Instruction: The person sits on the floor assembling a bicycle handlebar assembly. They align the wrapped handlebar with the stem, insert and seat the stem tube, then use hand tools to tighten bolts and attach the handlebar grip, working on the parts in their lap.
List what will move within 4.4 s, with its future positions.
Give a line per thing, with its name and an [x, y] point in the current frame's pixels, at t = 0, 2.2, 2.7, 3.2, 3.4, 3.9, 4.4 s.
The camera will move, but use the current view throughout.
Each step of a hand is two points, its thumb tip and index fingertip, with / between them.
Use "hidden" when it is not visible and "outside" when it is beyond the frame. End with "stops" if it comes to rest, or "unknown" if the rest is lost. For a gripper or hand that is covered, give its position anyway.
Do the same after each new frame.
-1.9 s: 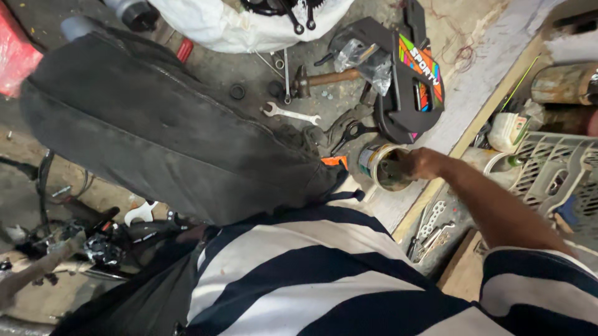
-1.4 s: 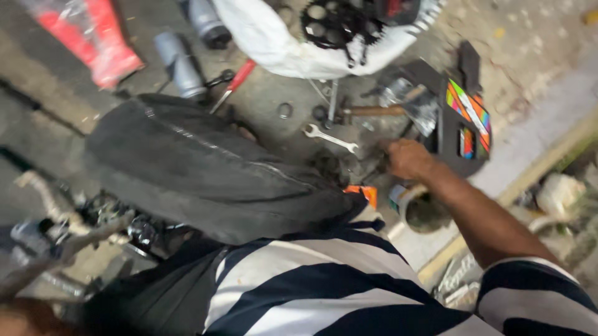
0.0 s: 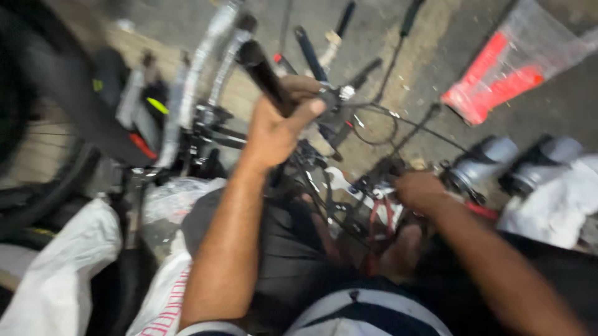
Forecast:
black handlebar with beige wrapping: [292, 110] hidden hidden hidden [330, 127] [339, 112] [346, 118]
red-handled screwdriver: hidden [374, 264] [393, 251] [428, 207] [425, 211] [420, 210] [419, 202]
black brake lever: [348, 90] hidden hidden hidden [393, 101] [393, 105] [399, 110]
right hand: [397, 195]/[398, 190] [379, 254]/[374, 246] [399, 266]/[397, 258] [436, 221]/[436, 203] [424, 214]/[423, 195] [420, 206]/[413, 187] [420, 193]/[410, 178]

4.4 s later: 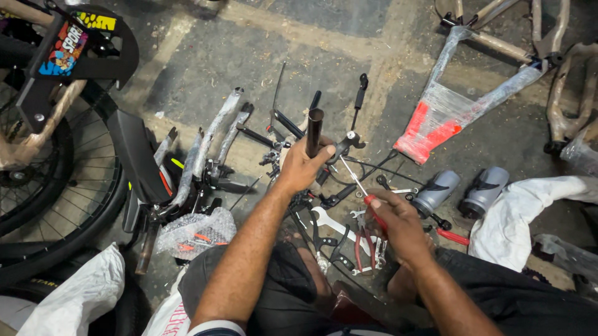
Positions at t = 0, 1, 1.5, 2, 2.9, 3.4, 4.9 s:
black handlebar with beige wrapping: [313, 151] [313, 148] [311, 150] [315, 160] [377, 167] [377, 181] [364, 182]
red-handled screwdriver: [367, 197] [366, 188] [370, 188] [371, 230] [372, 288] stops
black brake lever: [348, 143] [346, 140] [347, 140] [354, 153] [468, 134] [484, 138] [431, 163]
left hand: [332, 149]/[329, 146] [333, 146]/[328, 140] [332, 146]/[327, 142] [337, 159]/[332, 154] [409, 173]/[400, 165] [401, 185]/[394, 180] [428, 192]/[412, 189]
right hand: [375, 202]/[369, 195] [371, 189]/[368, 187] [370, 194]/[376, 183] [349, 243]/[349, 240] [451, 147]/[432, 149] [468, 136]/[463, 162] [393, 180]/[408, 177]

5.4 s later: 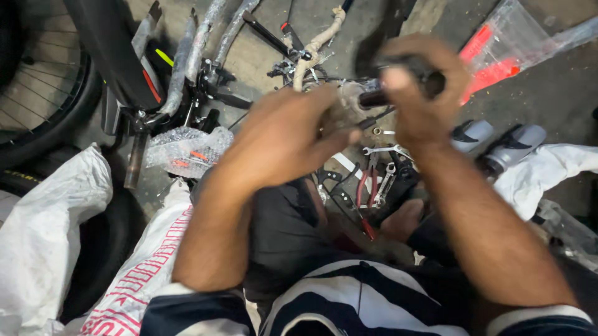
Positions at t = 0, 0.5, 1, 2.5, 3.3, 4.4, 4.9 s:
black handlebar with beige wrapping: [350, 103] [403, 98] [335, 52] [338, 52] [367, 112] [378, 140] [373, 140]
black handlebar grip with red rings: hidden hidden hidden [420, 120] [497, 132] [481, 175] [474, 158]
left hand: [349, 139]/[327, 120] [480, 153]/[490, 82] [358, 22]/outside [375, 13]/outside [413, 123]/[434, 101] [448, 165]/[456, 137] [435, 154]/[445, 128]
right hand: [390, 80]/[387, 64] [353, 90]/[360, 75] [420, 271]/[430, 253] [441, 106]/[424, 102] [486, 155]/[530, 128] [495, 201]/[464, 174] [509, 198]/[468, 168]

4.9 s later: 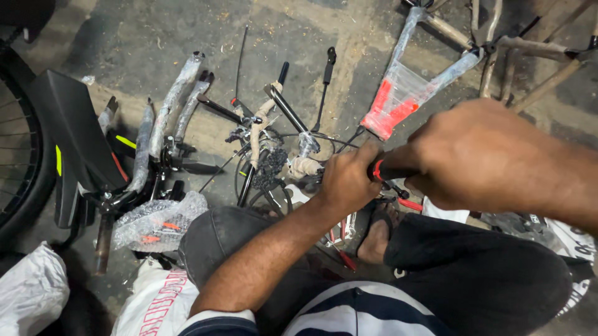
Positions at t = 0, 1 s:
black handlebar with beige wrapping: [329, 172] [327, 158]
black handlebar grip with red rings: [402, 162] [400, 139]
left hand: [378, 172]/[378, 151] [367, 152]/[370, 136]
right hand: [432, 183]/[401, 171] [474, 122]/[447, 77]

